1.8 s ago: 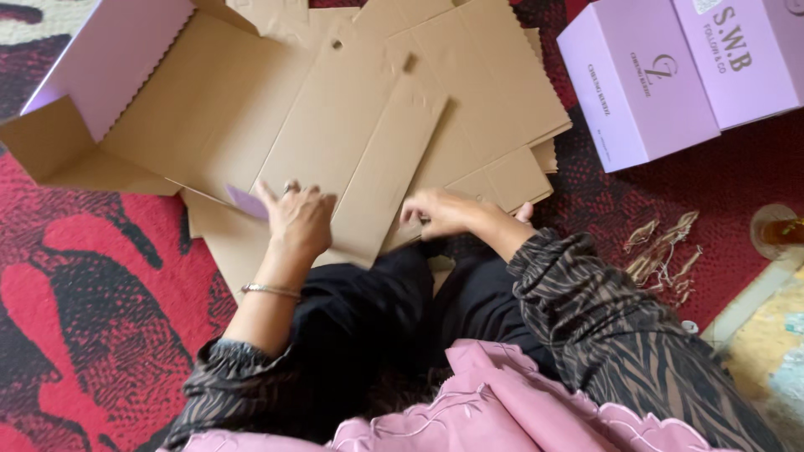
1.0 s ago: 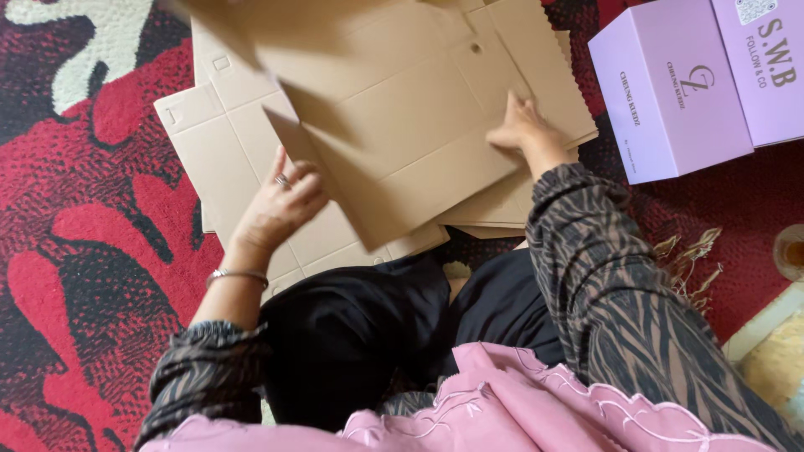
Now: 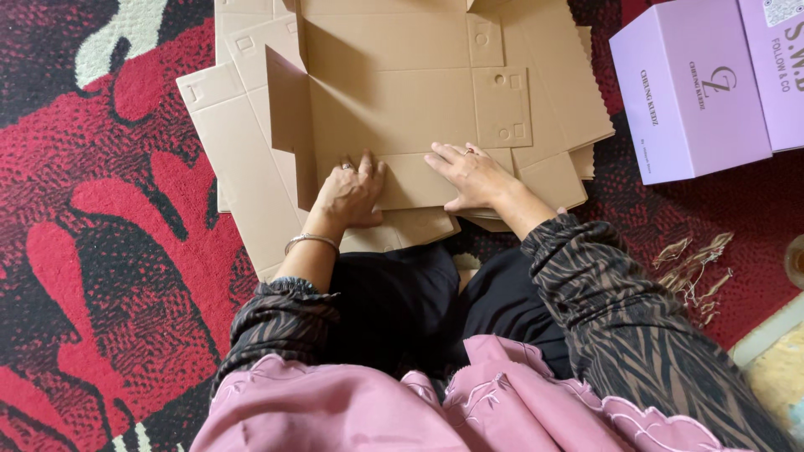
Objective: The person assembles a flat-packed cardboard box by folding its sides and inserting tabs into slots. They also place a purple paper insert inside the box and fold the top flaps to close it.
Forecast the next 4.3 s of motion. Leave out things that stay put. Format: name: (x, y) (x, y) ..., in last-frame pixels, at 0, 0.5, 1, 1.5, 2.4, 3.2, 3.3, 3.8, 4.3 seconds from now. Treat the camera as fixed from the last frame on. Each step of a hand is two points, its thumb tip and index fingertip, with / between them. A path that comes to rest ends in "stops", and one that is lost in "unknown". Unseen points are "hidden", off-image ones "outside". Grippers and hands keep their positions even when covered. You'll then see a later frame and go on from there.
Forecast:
lilac and brown cardboard box blank: (389, 73) (391, 64) (395, 58) (394, 67) (380, 70) (376, 68) (366, 65) (359, 67) (361, 72)
left hand: (376, 212)/(378, 162) (366, 179)/(352, 180) (337, 148)/(320, 141) (321, 151)/(315, 134) (302, 140)/(263, 113) (382, 165)/(392, 151) (423, 168)/(428, 154) (420, 159)/(426, 161) (425, 154)/(424, 149)
right hand: (449, 208)/(429, 157) (460, 168)/(438, 159) (453, 127)/(464, 128) (449, 123)/(468, 130) (441, 123)/(472, 110) (506, 157)/(490, 149) (498, 164)/(475, 157) (470, 176)/(449, 156) (469, 169)/(462, 151)

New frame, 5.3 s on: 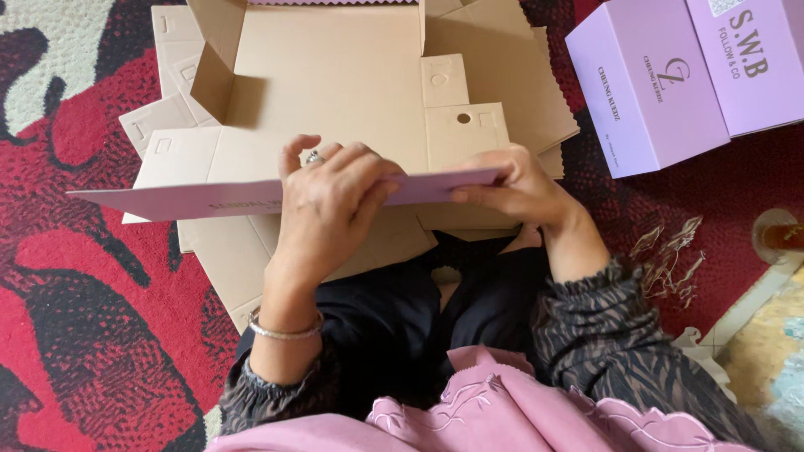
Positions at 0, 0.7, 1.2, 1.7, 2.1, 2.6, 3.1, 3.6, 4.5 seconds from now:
lilac and brown cardboard box blank: (327, 100) (342, 124) (350, 128) (347, 132) (350, 133) (349, 134) (344, 133) (346, 133) (330, 112)
left hand: (394, 181)/(392, 179) (412, 265)/(426, 250) (420, 267)/(432, 246) (406, 247)/(419, 237) (407, 232)/(411, 225) (402, 232)/(403, 225) (414, 256)/(427, 241) (427, 254)/(432, 244) (401, 226)/(400, 224)
right hand: (457, 199)/(448, 186) (468, 246)/(451, 247) (461, 262)/(448, 245) (472, 225)/(447, 221) (477, 239)/(443, 200) (444, 220)/(430, 203) (440, 200)/(449, 139) (430, 244)/(424, 221) (449, 189)/(465, 148)

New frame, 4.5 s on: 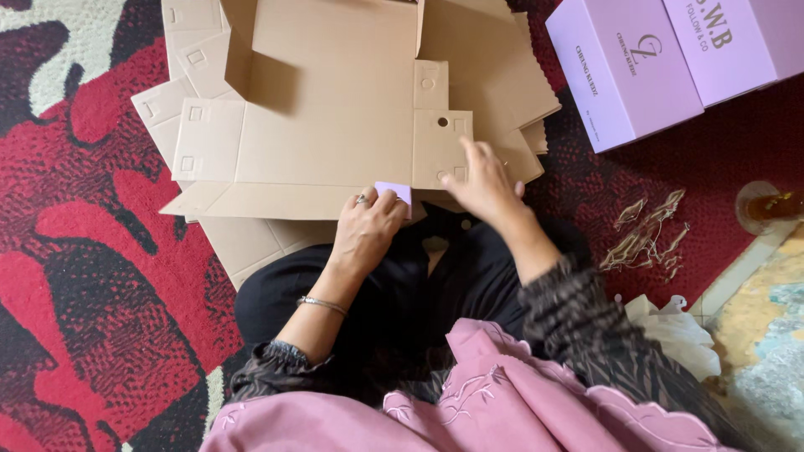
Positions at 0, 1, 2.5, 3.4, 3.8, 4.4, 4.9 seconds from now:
lilac and brown cardboard box blank: (329, 107) (335, 122) (333, 129) (351, 128) (360, 116) (391, 90) (373, 101)
left hand: (399, 215)/(398, 213) (371, 178)/(385, 144) (382, 190)/(380, 149) (272, 154)/(219, 131) (246, 196)/(210, 195) (294, 154)/(256, 127) (335, 180)/(316, 135)
right hand: (446, 181)/(461, 141) (379, 157)/(404, 143) (406, 131)/(412, 111) (445, 116)/(440, 130) (463, 108)/(444, 120) (485, 143)/(475, 106) (474, 141)/(466, 111)

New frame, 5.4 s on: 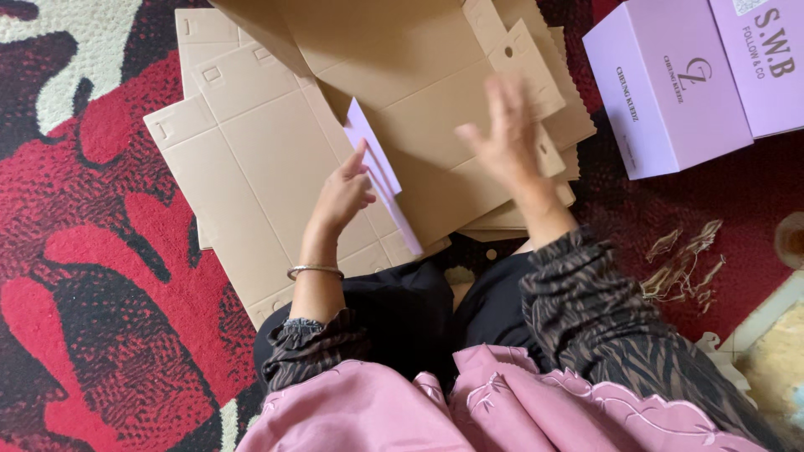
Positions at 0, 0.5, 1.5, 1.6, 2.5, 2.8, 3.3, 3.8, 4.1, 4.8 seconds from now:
lilac and brown cardboard box blank: (402, 88) (373, 81) (353, 112) (355, 113) (367, 88) (381, 86) (352, 95) (364, 103) (363, 109) (328, 118)
left hand: (361, 178)/(362, 140) (340, 170)/(346, 129) (298, 184)/(308, 159) (181, 217)/(174, 163) (330, 220)/(243, 126) (365, 183)/(250, 111) (258, 212)/(207, 141) (230, 190)/(236, 168) (274, 178)/(284, 180) (215, 206)/(199, 190)
right hand: (462, 135)/(492, 82) (451, 183)/(424, 157) (476, 176)/(451, 169) (460, 223)/(437, 165) (410, 171)/(396, 162) (409, 181)/(390, 170) (384, 200)/(361, 186) (430, 157)/(407, 167) (441, 149)/(426, 161) (467, 189)/(435, 141)

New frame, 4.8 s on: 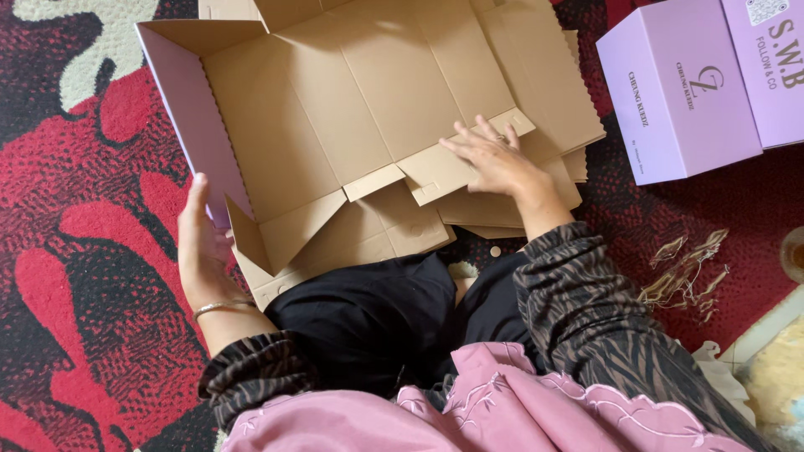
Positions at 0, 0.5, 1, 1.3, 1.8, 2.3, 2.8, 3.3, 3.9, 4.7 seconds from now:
lilac and brown cardboard box blank: (339, 113) (346, 114) (340, 103) (317, 90) (337, 123) (303, 130) (312, 119) (378, 129) (386, 132) (379, 120)
left hand: (223, 194)/(208, 177) (356, 191)/(358, 177) (364, 152)/(353, 150) (363, 126)/(344, 120) (361, 205)/(379, 167) (303, 238)/(295, 241) (261, 210)/(254, 210) (280, 196)/(295, 186) (288, 209)/(308, 193) (266, 213)/(269, 207)
right hand: (473, 191)/(444, 141) (463, 163)/(448, 159) (464, 152)/(454, 152) (465, 131)/(468, 130) (431, 185)/(433, 177) (578, 90)/(575, 61) (508, 109)/(509, 94) (565, 203)/(550, 168) (532, 102)/(520, 73) (540, 145)/(543, 130)

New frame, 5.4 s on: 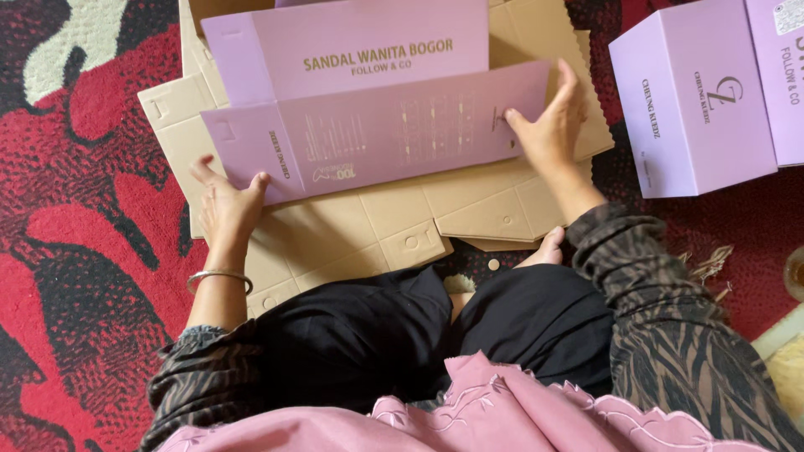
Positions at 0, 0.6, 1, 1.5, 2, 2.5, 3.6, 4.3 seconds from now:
lilac and brown cardboard box blank: (371, 82) (367, 76) (374, 79) (369, 70) (367, 67) (356, 72) (342, 103) (371, 140)
left hand: (264, 177)/(207, 161) (372, 204)/(348, 147) (383, 203)/(351, 147) (379, 189)/(379, 151) (374, 183)/(368, 143) (384, 193)/(365, 148) (436, 153)/(386, 150) (426, 243)/(383, 252)
right hand: (501, 115)/(541, 75) (402, 189)/(387, 141) (404, 190)/(390, 139) (392, 181)/(387, 146) (442, 185)/(433, 142) (441, 182)/(424, 143) (512, 148)/(515, 145) (438, 246)/(468, 206)

